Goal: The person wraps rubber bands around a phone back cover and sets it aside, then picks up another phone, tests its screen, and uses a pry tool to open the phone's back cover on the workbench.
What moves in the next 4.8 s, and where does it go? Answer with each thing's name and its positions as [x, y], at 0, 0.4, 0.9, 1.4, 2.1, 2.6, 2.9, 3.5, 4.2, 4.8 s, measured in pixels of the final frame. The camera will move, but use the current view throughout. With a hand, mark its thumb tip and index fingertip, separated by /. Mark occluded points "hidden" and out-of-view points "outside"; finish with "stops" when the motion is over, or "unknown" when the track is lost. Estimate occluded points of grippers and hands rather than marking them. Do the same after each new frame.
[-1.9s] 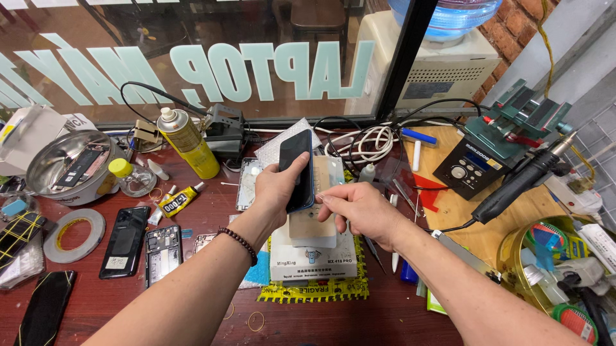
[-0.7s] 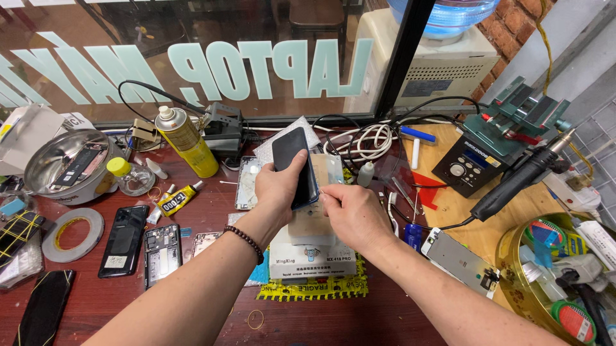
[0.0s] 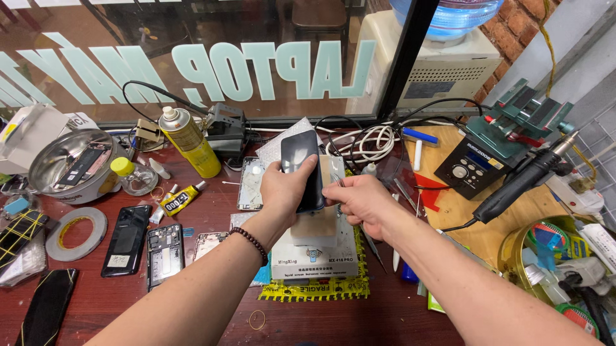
blue-edged smartphone: [302, 171] [307, 173] [307, 173] [307, 173] [307, 174] [300, 170] [302, 157] [313, 176] [312, 188] [303, 192]
thin metal tweezers: [339, 183] [338, 187] [349, 184] [357, 184] [375, 223] [366, 219] hidden hidden hidden hidden
left hand: [314, 158]/[296, 167] [320, 163]/[289, 164] [321, 163]/[289, 164] [321, 163]/[285, 163] [322, 162]/[282, 162] [309, 159]/[291, 161] [299, 140]/[308, 157] [324, 144]/[309, 144] [316, 156]/[298, 161] [317, 160]/[294, 160]
right hand: [326, 192]/[329, 195] [333, 197]/[334, 202] [336, 195]/[338, 197] [348, 194]/[349, 198] [359, 215]/[360, 216] [365, 204]/[366, 200] [318, 186]/[322, 168] [400, 160]/[392, 163] [363, 233]/[362, 234] [352, 207]/[357, 209]

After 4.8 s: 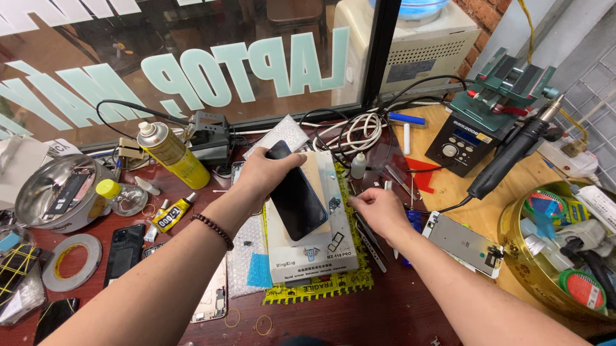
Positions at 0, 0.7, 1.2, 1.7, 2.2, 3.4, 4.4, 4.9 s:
blue-edged smartphone: [295, 192] [312, 202] [312, 202] [316, 202] [311, 201] [308, 204] [308, 196] [290, 180]
flat metal pry tool: [401, 182] [401, 182] [401, 182] [401, 182] [401, 182] [400, 181] [359, 182] hidden
left hand: [306, 157]/[284, 160] [246, 163]/[246, 165] [289, 193]/[288, 197] [320, 195]/[303, 166] [324, 199]/[302, 158] [312, 211]/[284, 165] [313, 192]/[284, 160] [300, 145]/[297, 139]
right hand: [348, 200]/[353, 200] [325, 190]/[331, 182] [340, 193]/[347, 182] [341, 193]/[350, 182] [404, 202]/[400, 201] [407, 189]/[411, 179] [356, 188]/[355, 188] [340, 186]/[341, 171]

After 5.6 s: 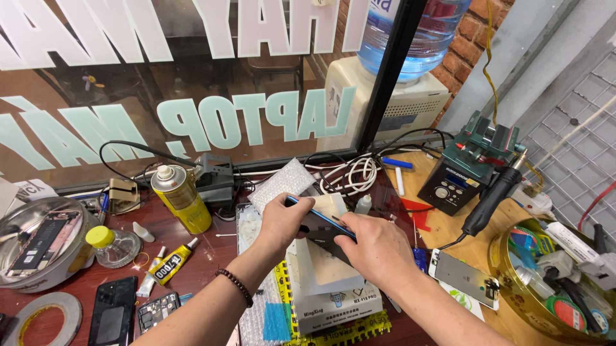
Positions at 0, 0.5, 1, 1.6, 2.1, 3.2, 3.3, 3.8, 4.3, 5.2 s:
flat metal pry tool: hidden [376, 188] [379, 198] [380, 216] [395, 205] [398, 211] [398, 212] [398, 214] [397, 221] [358, 225]
right hand: [338, 240]/[342, 228] [366, 177]/[357, 190] [371, 192]/[358, 187] [377, 197]/[363, 183] [384, 198]/[361, 194] [374, 214]/[368, 207] [372, 215]/[367, 209] [370, 218]/[365, 211] [368, 222]/[365, 218] [341, 218]/[341, 214]

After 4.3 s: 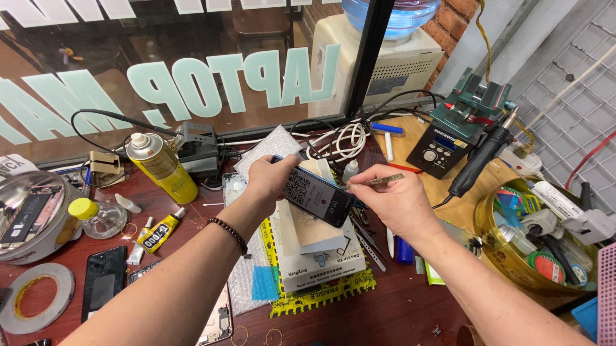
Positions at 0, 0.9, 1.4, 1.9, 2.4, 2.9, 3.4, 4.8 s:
blue-edged smartphone: [314, 192] [311, 194] [315, 192] [317, 194] [320, 194] [318, 196] [325, 187] [308, 166]
flat metal pry tool: [377, 182] [340, 187] [334, 169] [336, 175] [327, 142] [323, 150] [330, 123] [375, 129]
left hand: [297, 160]/[290, 169] [298, 161]/[293, 167] [301, 159]/[297, 168] [308, 171]/[302, 176] [308, 174]/[302, 178] [307, 173]/[303, 179] [311, 169]/[305, 169] [324, 139]/[306, 135]
right hand: [354, 187]/[352, 183] [327, 184]/[326, 180] [323, 172]/[324, 169] [323, 175]/[325, 170] [305, 153]/[308, 148] [300, 161]/[303, 157] [303, 138]/[309, 137] [342, 127]/[350, 130]

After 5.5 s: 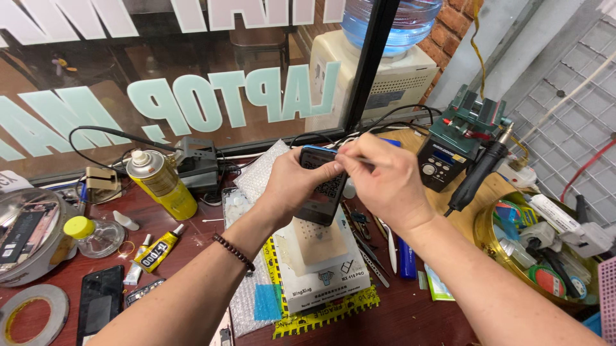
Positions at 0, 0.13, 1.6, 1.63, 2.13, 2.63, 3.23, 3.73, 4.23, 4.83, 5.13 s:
blue-edged smartphone: [320, 186] [324, 188] [309, 186] [309, 188] [311, 202] [310, 202] [311, 202] [305, 205] stops
flat metal pry tool: [360, 161] [381, 130] [389, 181] [387, 183] [366, 185] [358, 192] [380, 166] [314, 192] [316, 196] [316, 192] [312, 193]
left hand: [341, 166]/[336, 161] [347, 174]/[341, 167] [348, 218]/[333, 190] [347, 223]/[335, 193] [308, 207]/[292, 180] [299, 185]/[290, 174] [294, 183]/[289, 189] [288, 190]/[284, 188] stops
right hand: [343, 155]/[350, 155] [350, 144]/[360, 147] [360, 187]/[369, 193] [360, 191]/[370, 198] [337, 193]/[343, 197] [332, 193]/[338, 193] [362, 177]/[351, 172] [317, 200]/[304, 186] [312, 202]/[305, 189] [314, 200]/[305, 182] [314, 202]/[293, 184]

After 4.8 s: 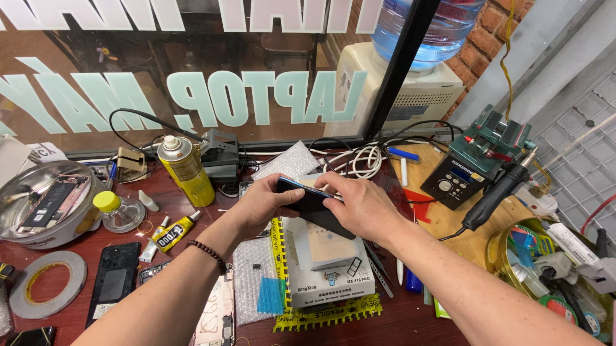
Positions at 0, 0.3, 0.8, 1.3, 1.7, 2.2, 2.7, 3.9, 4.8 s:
blue-edged smartphone: [315, 207] [315, 207] [318, 206] [322, 212] [317, 213] [262, 204] [190, 211] [67, 239] outside
flat metal pry tool: [330, 194] [326, 194] [317, 193] [331, 189] [329, 190] [280, 182] [266, 221] hidden hidden
left hand: [300, 191]/[298, 189] [301, 192]/[299, 189] [302, 191]/[300, 189] [299, 189]/[288, 194] [287, 190]/[284, 190] [249, 183]/[267, 186] [180, 181]/[187, 196] [39, 210]/[60, 211] outside
right hand: [327, 201]/[321, 183] [328, 203]/[309, 183] [326, 202]/[305, 182] [329, 199]/[324, 190] [325, 200]/[331, 198] [273, 196]/[275, 204] [254, 211]/[249, 206] [68, 218]/[78, 219] outside

